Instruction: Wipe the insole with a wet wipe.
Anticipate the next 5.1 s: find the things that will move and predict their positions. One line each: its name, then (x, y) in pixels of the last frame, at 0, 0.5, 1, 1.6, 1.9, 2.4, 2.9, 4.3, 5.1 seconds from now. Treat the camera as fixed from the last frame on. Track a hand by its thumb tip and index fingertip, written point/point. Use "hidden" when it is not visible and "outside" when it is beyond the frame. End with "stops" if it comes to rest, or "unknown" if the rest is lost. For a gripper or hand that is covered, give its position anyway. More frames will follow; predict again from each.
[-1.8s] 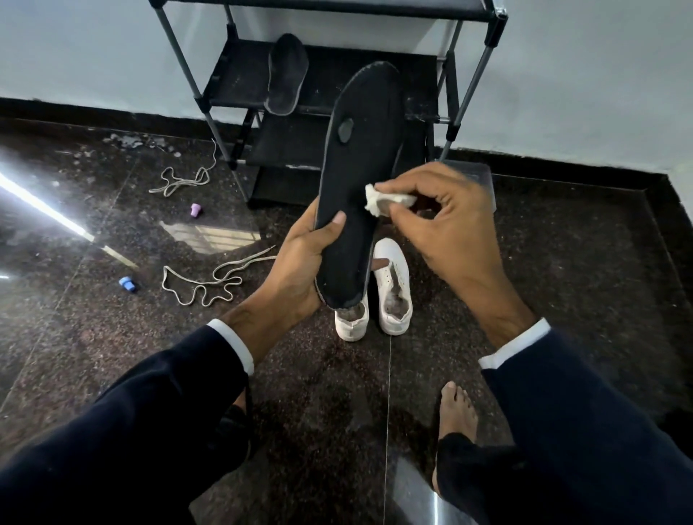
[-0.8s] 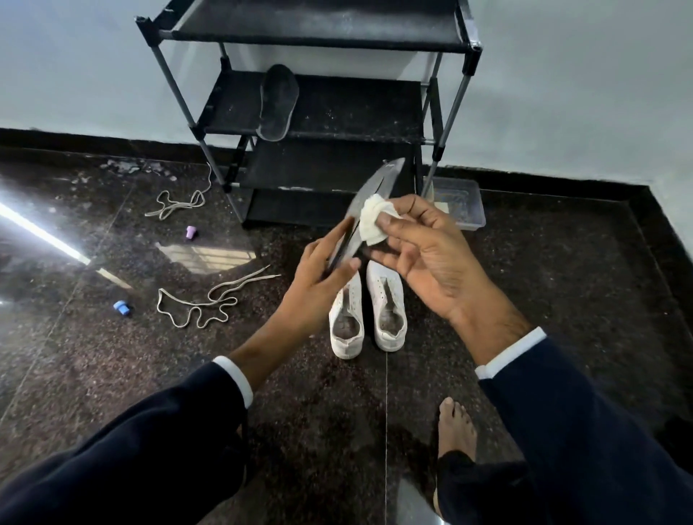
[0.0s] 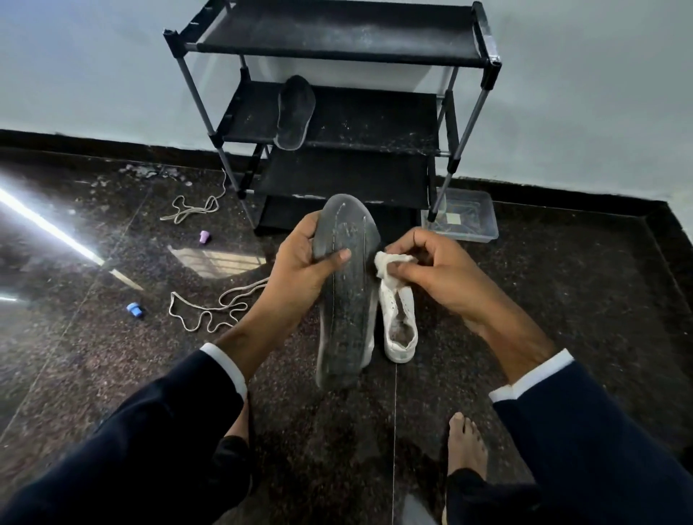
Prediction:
black and gray insole: (348, 290) (368, 326) (368, 344) (359, 347) (344, 332) (347, 341) (355, 332) (350, 341) (345, 309)
crumpled white wet wipe: (392, 266) (409, 226) (411, 232) (376, 245) (398, 260) (377, 259) (379, 247) (378, 255) (399, 283)
left hand: (348, 254)/(343, 223) (371, 283)/(367, 230) (376, 293)/(380, 239) (366, 265)/(370, 236) (341, 251)/(350, 225) (349, 259)/(362, 234) (357, 260)/(368, 236) (354, 265)/(368, 237) (335, 247)/(345, 229)
right hand: (389, 267)/(389, 258) (416, 227)/(406, 209) (414, 235)/(411, 225) (387, 245)/(379, 234) (403, 261)/(396, 250) (387, 260)/(374, 250) (392, 244)/(382, 234) (390, 256)/(380, 246) (396, 288)/(393, 281)

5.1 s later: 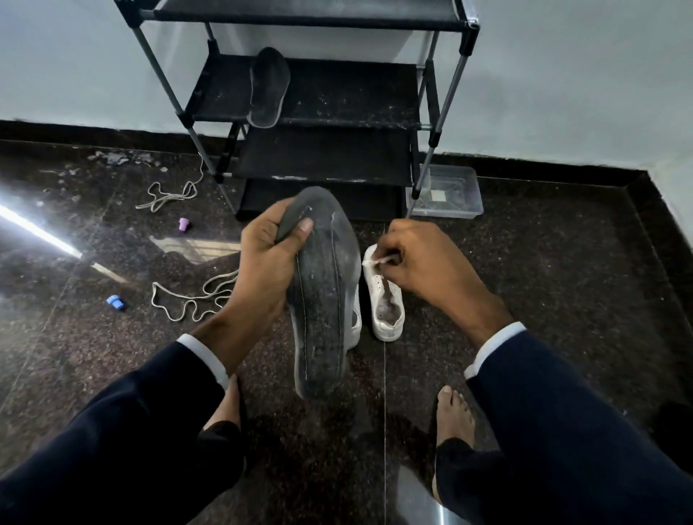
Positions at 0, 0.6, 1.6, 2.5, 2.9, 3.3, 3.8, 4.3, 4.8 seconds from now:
black and gray insole: (323, 289) (334, 264) (342, 291) (346, 307) (364, 324) (348, 321) (350, 317) (353, 323) (344, 316)
crumpled white wet wipe: (378, 261) (374, 220) (377, 204) (342, 254) (379, 198) (340, 250) (378, 212) (376, 218) (355, 234)
left hand: (310, 226)/(320, 207) (338, 235)/(333, 211) (351, 268)/(348, 216) (361, 279)/(360, 229) (382, 302)/(383, 244) (367, 290)/(364, 235) (370, 295)/(371, 235) (374, 298)/(375, 244) (370, 291)/(369, 231)
right hand: (375, 266)/(372, 259) (373, 226)/(376, 214) (385, 202)/(382, 187) (350, 252)/(341, 240) (385, 195)/(385, 184) (349, 246)/(341, 237) (386, 209)/(384, 199) (378, 217)/(378, 215) (361, 230)/(360, 224)

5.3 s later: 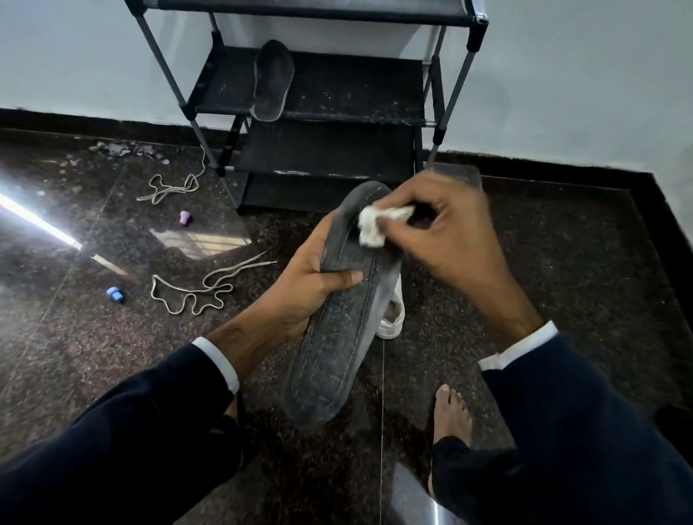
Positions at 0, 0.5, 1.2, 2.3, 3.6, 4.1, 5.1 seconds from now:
black and gray insole: (345, 301) (343, 282) (331, 272) (331, 269) (324, 263) (319, 259) (316, 246)
crumpled white wet wipe: (376, 224) (392, 213) (373, 246) (371, 248) (358, 271) (352, 269) (358, 257)
left hand: (363, 281)/(359, 215) (355, 264)/(349, 204) (343, 256)/(340, 204) (341, 253)/(336, 202) (332, 247)/(326, 203) (325, 242)/(319, 200) (324, 229)/(313, 188)
right hand: (382, 220)/(380, 207) (398, 211)/(397, 202) (380, 244)/(373, 235) (376, 249)/(371, 242) (367, 273)/(354, 264) (359, 273)/(347, 264) (355, 260)/(353, 248)

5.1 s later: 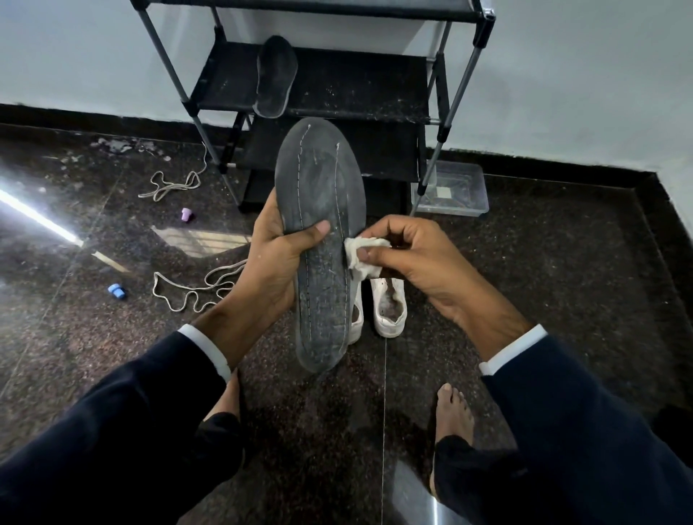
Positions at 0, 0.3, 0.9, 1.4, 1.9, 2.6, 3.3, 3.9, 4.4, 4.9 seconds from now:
black and gray insole: (322, 245) (339, 216) (346, 226) (351, 233) (364, 247) (363, 259) (353, 253) (341, 227) (330, 206) (322, 202)
crumpled white wet wipe: (364, 255) (377, 233) (380, 204) (345, 233) (375, 208) (358, 217) (346, 243) (359, 228) (369, 218) (372, 226)
left hand: (329, 227)/(318, 185) (355, 253)/(345, 201) (357, 262)/(348, 206) (359, 271)/(357, 217) (376, 281)/(371, 216) (374, 291)/(374, 210) (358, 293)/(360, 205) (350, 275)/(346, 194) (339, 259)/(322, 168) (337, 253)/(322, 174)
right hand: (361, 258)/(359, 247) (375, 233)/(376, 220) (387, 209)/(390, 195) (363, 238)/(351, 228) (385, 210)/(380, 192) (364, 221)/(358, 208) (352, 249)/(338, 236) (367, 236)/(353, 221) (373, 225)/(367, 204) (378, 228)/(368, 209)

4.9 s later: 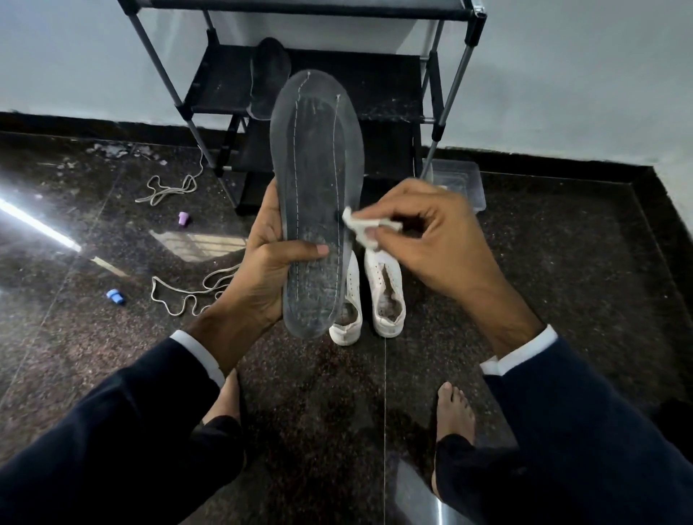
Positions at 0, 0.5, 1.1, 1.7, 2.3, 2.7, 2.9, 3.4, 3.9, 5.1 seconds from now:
black and gray insole: (315, 203) (305, 196) (310, 207) (303, 197) (345, 195) (367, 204) (365, 192) (371, 202) (377, 201) (344, 181)
crumpled white wet wipe: (365, 227) (357, 251) (341, 247) (342, 260) (380, 215) (371, 198) (343, 229) (356, 210) (367, 200) (353, 226)
left hand: (331, 255)/(315, 176) (320, 247)/(310, 190) (329, 253)/(322, 195) (322, 249)/(314, 193) (350, 260)/(350, 197) (354, 280)/(364, 201) (345, 278)/(358, 198) (353, 287)/(371, 211) (352, 287)/(373, 212) (335, 263)/(334, 186)
right hand: (372, 229)/(360, 210) (360, 255)/(348, 244) (345, 252)/(340, 239) (347, 263)/(341, 256) (379, 218)/(379, 206) (383, 200)/(379, 177) (352, 236)/(343, 215) (363, 219)/(358, 200) (376, 207)/(368, 184) (359, 238)/(351, 219)

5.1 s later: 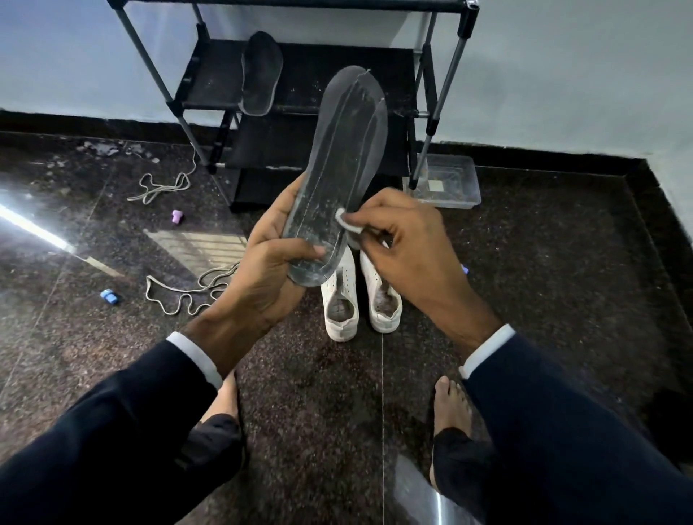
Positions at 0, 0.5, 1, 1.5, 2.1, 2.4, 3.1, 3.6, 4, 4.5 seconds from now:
black and gray insole: (338, 176) (345, 181) (340, 192) (352, 171) (351, 182) (340, 196) (306, 178) (307, 172) (343, 266) (340, 287)
crumpled white wet wipe: (348, 222) (359, 205) (298, 276) (309, 249) (312, 237) (300, 278) (358, 232) (393, 210) (376, 241) (380, 210)
left hand: (329, 259)/(328, 181) (332, 262)/(332, 183) (306, 211)/(333, 197) (311, 219)/(327, 188) (311, 219)/(330, 194) (314, 228)/(326, 199) (301, 224)/(282, 196) (344, 240)/(273, 172) (358, 278)/(345, 249) (343, 261)/(347, 228)
right hand: (353, 233)/(345, 215) (371, 212)/(362, 193) (313, 275)/(299, 270) (327, 257)/(311, 246) (323, 250)/(314, 240) (307, 279)/(295, 279) (358, 231)/(352, 227) (390, 223)/(381, 210) (387, 246)/(364, 244) (383, 214)/(372, 199)

